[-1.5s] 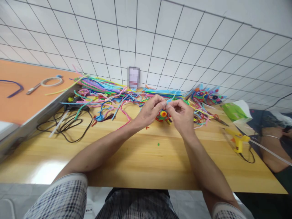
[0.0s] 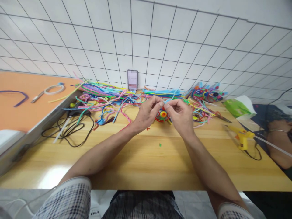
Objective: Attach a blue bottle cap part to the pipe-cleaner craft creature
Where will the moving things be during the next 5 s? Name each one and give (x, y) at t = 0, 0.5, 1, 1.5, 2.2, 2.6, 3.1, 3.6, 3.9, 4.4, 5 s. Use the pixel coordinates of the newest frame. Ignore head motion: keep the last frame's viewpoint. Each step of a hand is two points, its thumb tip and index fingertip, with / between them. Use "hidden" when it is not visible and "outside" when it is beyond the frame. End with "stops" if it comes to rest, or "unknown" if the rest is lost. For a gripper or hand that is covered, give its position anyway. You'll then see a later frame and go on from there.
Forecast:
left hand: (162, 102)/(161, 107) (161, 102)/(159, 106) (166, 106)/(164, 108) (162, 102)/(160, 107) (164, 102)/(161, 107) (165, 106)/(162, 109) (166, 103)/(163, 107) (163, 101)/(161, 107) (167, 105)/(163, 108) (164, 102)/(161, 106) (162, 103)/(161, 106)

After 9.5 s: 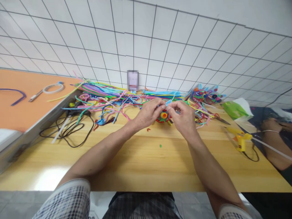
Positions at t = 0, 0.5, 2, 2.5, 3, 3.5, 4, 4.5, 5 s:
right hand: (168, 107)/(168, 109) (166, 106)/(165, 108) (166, 106)/(166, 108) (165, 106)/(165, 107) (169, 107)/(167, 109) (162, 105)/(164, 106) (168, 107)/(166, 108) (164, 106)/(165, 108) (166, 107)/(166, 110)

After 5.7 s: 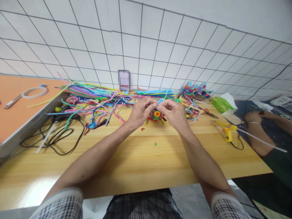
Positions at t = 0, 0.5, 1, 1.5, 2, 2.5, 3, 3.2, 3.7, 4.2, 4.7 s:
right hand: (154, 106)/(159, 109) (153, 106)/(155, 107) (158, 105)/(157, 107) (152, 105)/(155, 107) (160, 105)/(158, 106) (158, 105)/(157, 105) (156, 105)/(158, 106) (160, 106)/(160, 106) (160, 104)/(157, 103) (157, 105)/(155, 100) (156, 106)/(155, 104)

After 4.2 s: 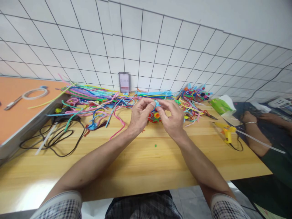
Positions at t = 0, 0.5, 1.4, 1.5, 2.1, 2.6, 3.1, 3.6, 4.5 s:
left hand: (157, 103)/(154, 105) (155, 103)/(153, 106) (160, 104)/(156, 104) (161, 105)/(156, 106) (162, 106)/(157, 107) (159, 105)/(157, 108) (159, 102)/(154, 104) (161, 104)/(157, 107) (158, 104)/(156, 107)
right hand: (158, 107)/(155, 102) (157, 108)/(155, 106) (158, 107)/(160, 106) (158, 108)/(161, 108) (160, 108)/(161, 108) (161, 106)/(162, 109) (161, 105)/(162, 102) (163, 106)/(160, 106) (163, 106)/(160, 108)

